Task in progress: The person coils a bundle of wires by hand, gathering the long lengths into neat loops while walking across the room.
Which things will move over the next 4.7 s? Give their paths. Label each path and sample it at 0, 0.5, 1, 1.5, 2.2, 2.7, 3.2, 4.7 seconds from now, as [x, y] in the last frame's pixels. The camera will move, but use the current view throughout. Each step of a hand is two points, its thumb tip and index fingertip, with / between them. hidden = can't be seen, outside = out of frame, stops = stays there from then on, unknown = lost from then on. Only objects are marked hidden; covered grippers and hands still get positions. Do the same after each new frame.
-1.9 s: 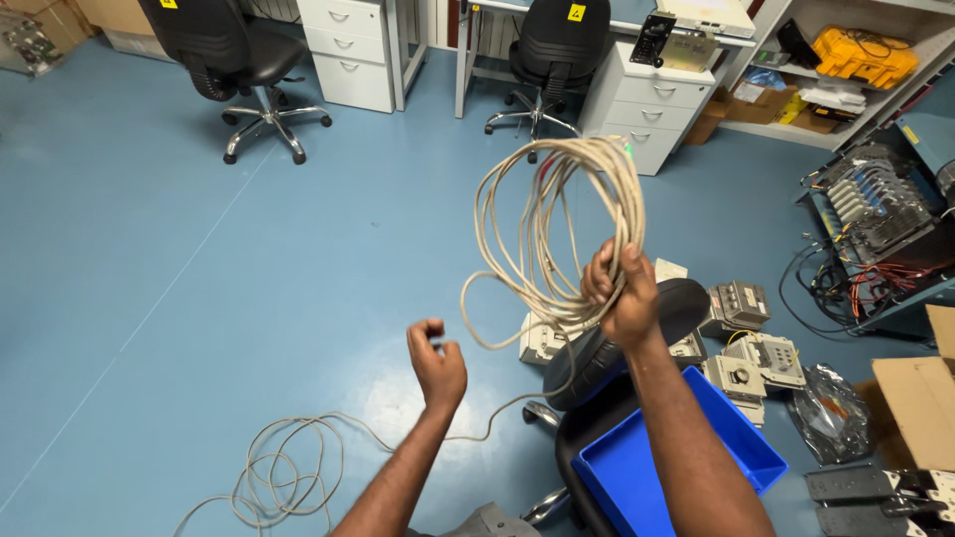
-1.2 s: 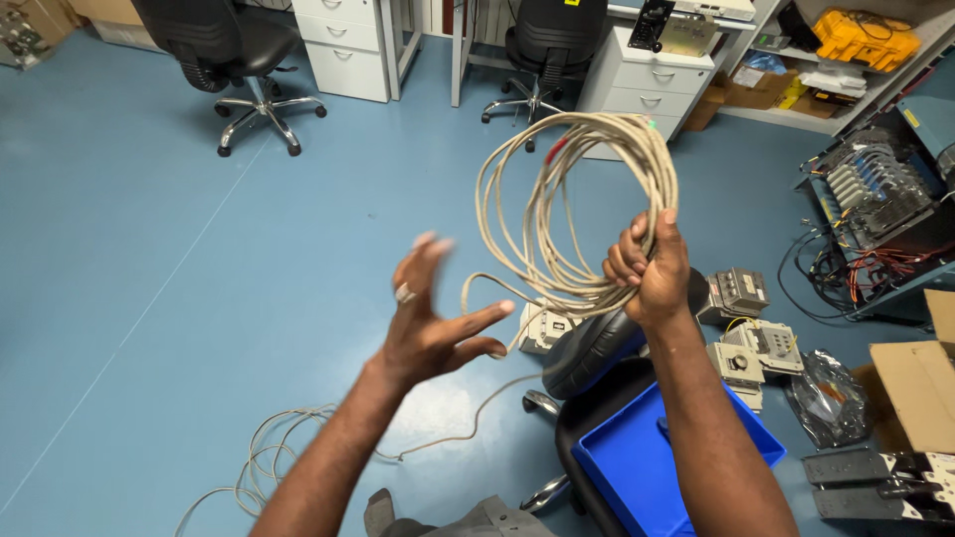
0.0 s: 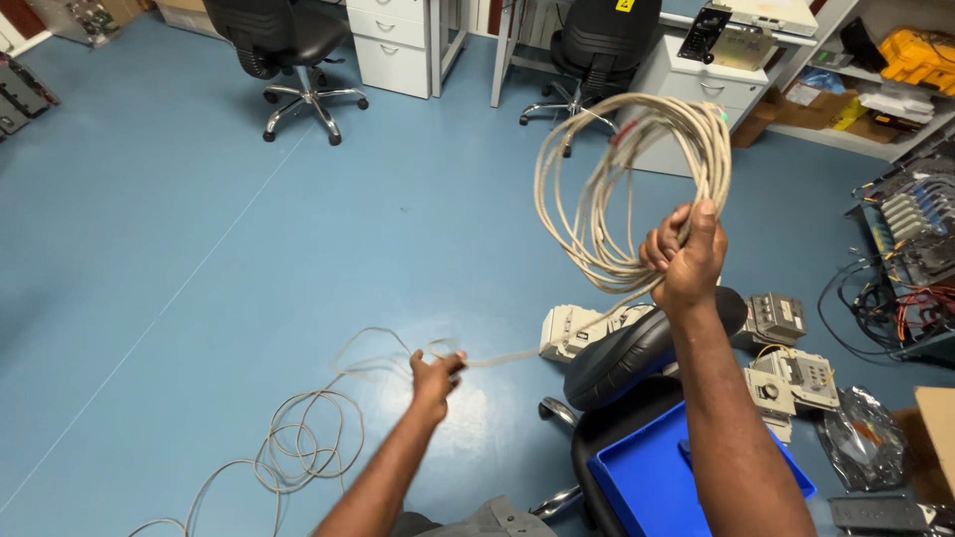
coil of beige cable: [633, 194] [653, 131] [675, 158] [819, 123] [687, 141] [521, 238] [477, 227] [459, 240]
left hand: [453, 349]/[434, 342] [520, 429]/[523, 430] [504, 389]/[504, 392] [483, 363]/[470, 372] [438, 292]/[428, 313] [378, 102]/[394, 108] [417, 219]/[406, 211] [454, 247]/[436, 198]
right hand: [718, 203]/[680, 221] [780, 159]/[718, 183] [848, 199]/[771, 218] outside/[915, 202] [793, 182]/[735, 200] [564, 274]/[557, 289] [532, 247]/[519, 265] [492, 275]/[495, 278]

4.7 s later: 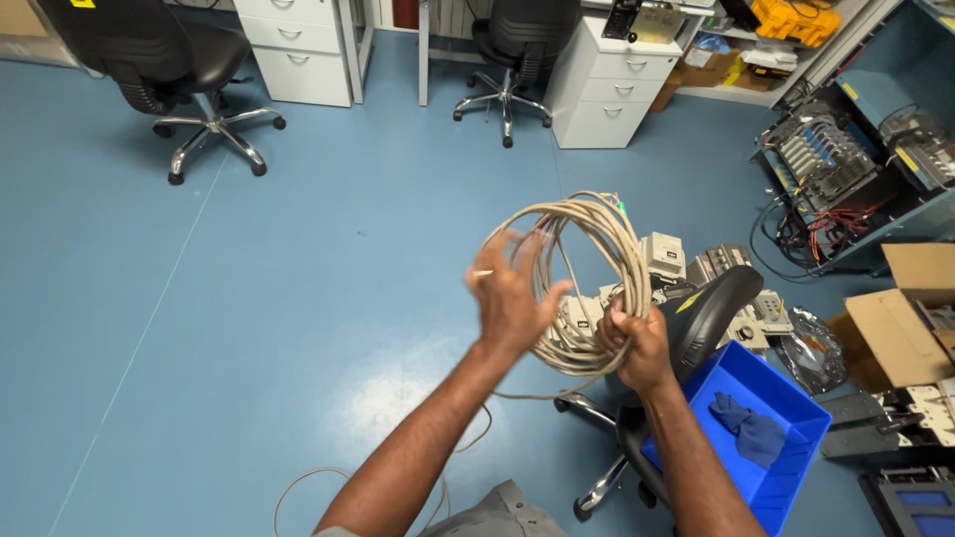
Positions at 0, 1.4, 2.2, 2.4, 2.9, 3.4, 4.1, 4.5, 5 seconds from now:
coil of beige cable: [571, 283] [545, 275] [512, 313] [518, 307] [545, 222] [781, 82] [630, 229] [581, 226] [479, 247]
left hand: [570, 292]/[546, 246] [508, 298]/[471, 295] [452, 296]/[457, 320] [458, 298]/[468, 315] [514, 382]/[525, 385] [449, 483]/[442, 494] [353, 207]/[337, 211] [385, 269]/[375, 270] [307, 362]/[299, 384]
right hand: [615, 314]/[614, 314] [580, 314]/[571, 314] [550, 352]/[538, 351] [559, 336]/[545, 335] [584, 241]/[573, 238] [869, 112]/[842, 113] [671, 267]/[662, 254] [612, 259]/[608, 247] [494, 265]/[489, 256]

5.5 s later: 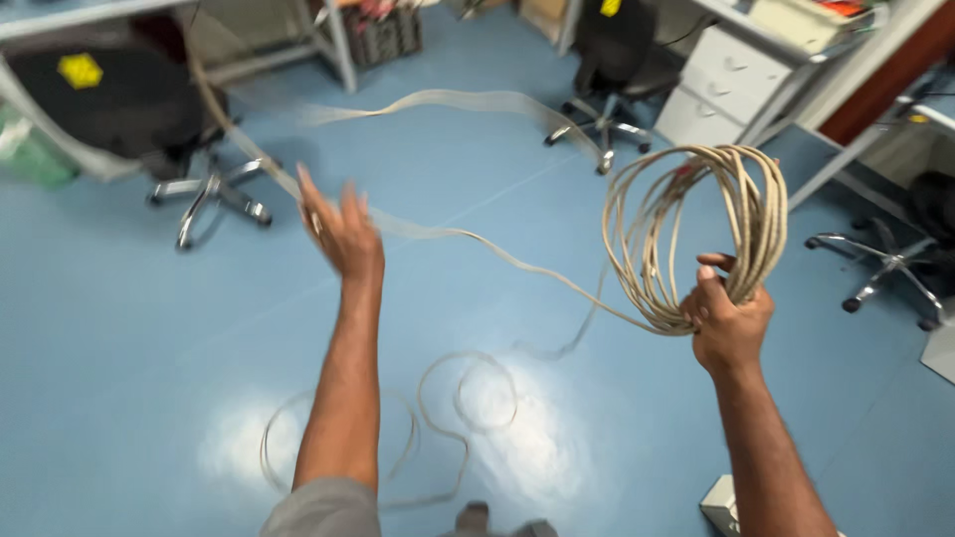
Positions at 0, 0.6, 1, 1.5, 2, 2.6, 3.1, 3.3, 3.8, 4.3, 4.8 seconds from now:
coil of beige cable: [695, 239] [774, 331] [889, 401] [880, 373] [915, 479] [831, 486] [822, 493] [821, 493] [845, 489] [802, 499] [773, 494]
left hand: [377, 212]/[370, 200] [452, 356]/[433, 346] [542, 312]/[544, 291] [559, 468]/[546, 468] [653, 277]/[669, 279] [885, 383]/[917, 377] [886, 518]/[923, 476] outside/[897, 504] outside [777, 429]/[725, 350] [729, 378]/[712, 391]
right hand: [701, 273]/[702, 262] [806, 396]/[800, 381] [917, 472]/[906, 453] outside outside [821, 529]/[812, 519] outside/[815, 527] outside outside outside outside

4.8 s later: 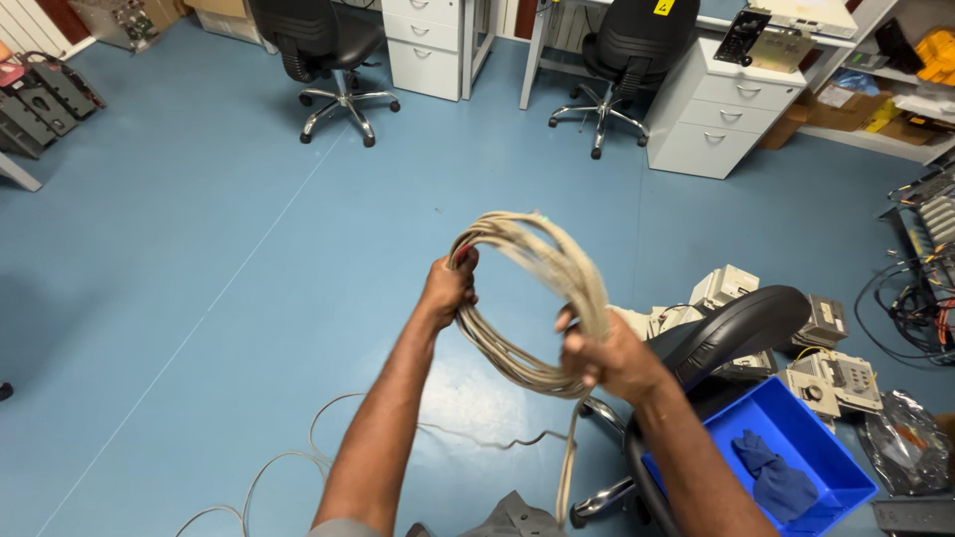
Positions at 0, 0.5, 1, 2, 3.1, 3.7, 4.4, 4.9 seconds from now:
coil of beige cable: [528, 304] [570, 224] [647, 224] [621, 254] [669, 226] [585, 263] [566, 296] [566, 303]
left hand: [476, 247]/[474, 264] [492, 313]/[500, 321] [524, 335]/[538, 352] [470, 257]/[471, 246] [512, 384]/[520, 379] [458, 223]/[458, 212] [559, 219]/[571, 205] [547, 230]/[554, 214]
right hand: [570, 336]/[563, 326] [596, 259]/[594, 257] [633, 240]/[639, 242] [634, 270]/[636, 272] [672, 233]/[676, 236] [606, 290]/[606, 291] [567, 318]/[571, 318] [576, 315]/[578, 318]

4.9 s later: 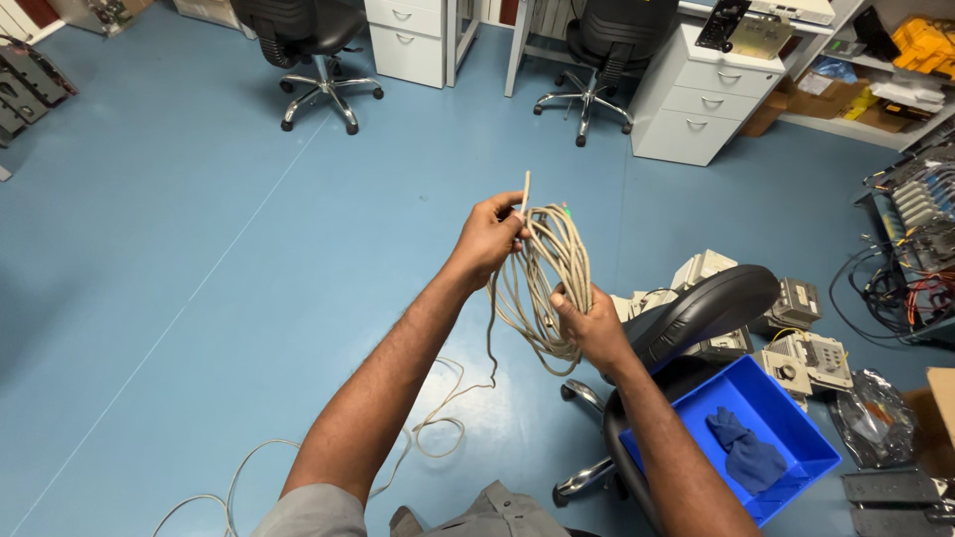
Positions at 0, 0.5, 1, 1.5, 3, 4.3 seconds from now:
coil of beige cable: [543, 286] [528, 283] [540, 280] [527, 288] [554, 261] [509, 285]
left hand: [523, 214]/[530, 199] [561, 255]/[556, 231] [569, 279]/[578, 243] [503, 288]/[484, 273] [504, 304]/[486, 293] [466, 249]/[436, 228]
right hand: [552, 297]/[555, 301] [585, 286]/[555, 304] [580, 282]/[564, 293] [578, 309]/[555, 303] [606, 272]/[594, 266] [536, 327]/[532, 314]

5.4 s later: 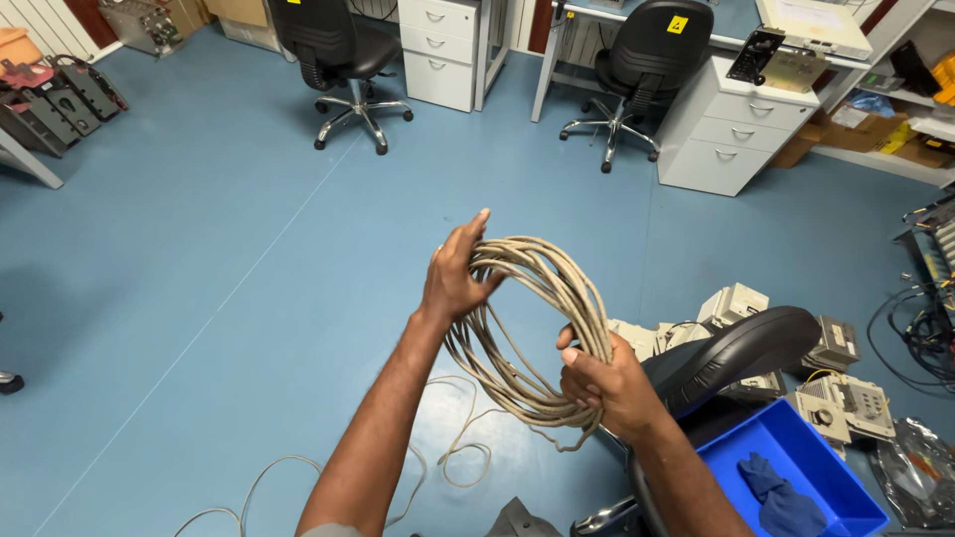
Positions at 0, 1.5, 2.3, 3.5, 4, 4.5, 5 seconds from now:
coil of beige cable: [527, 333] [551, 313] [574, 234] [639, 257] [589, 274] [579, 276] [576, 285]
left hand: [511, 273]/[489, 215] [478, 294]/[489, 310] [543, 382]/[564, 390] [437, 238]/[410, 244] [553, 246]/[571, 231] [625, 287]/[615, 254] [627, 328]/[626, 282]
right hand: [566, 356]/[560, 348] [598, 327]/[593, 314] [621, 251]/[622, 236] [686, 297]/[681, 277] [608, 296]/[607, 285] [646, 302]/[608, 288] [657, 301]/[605, 297]

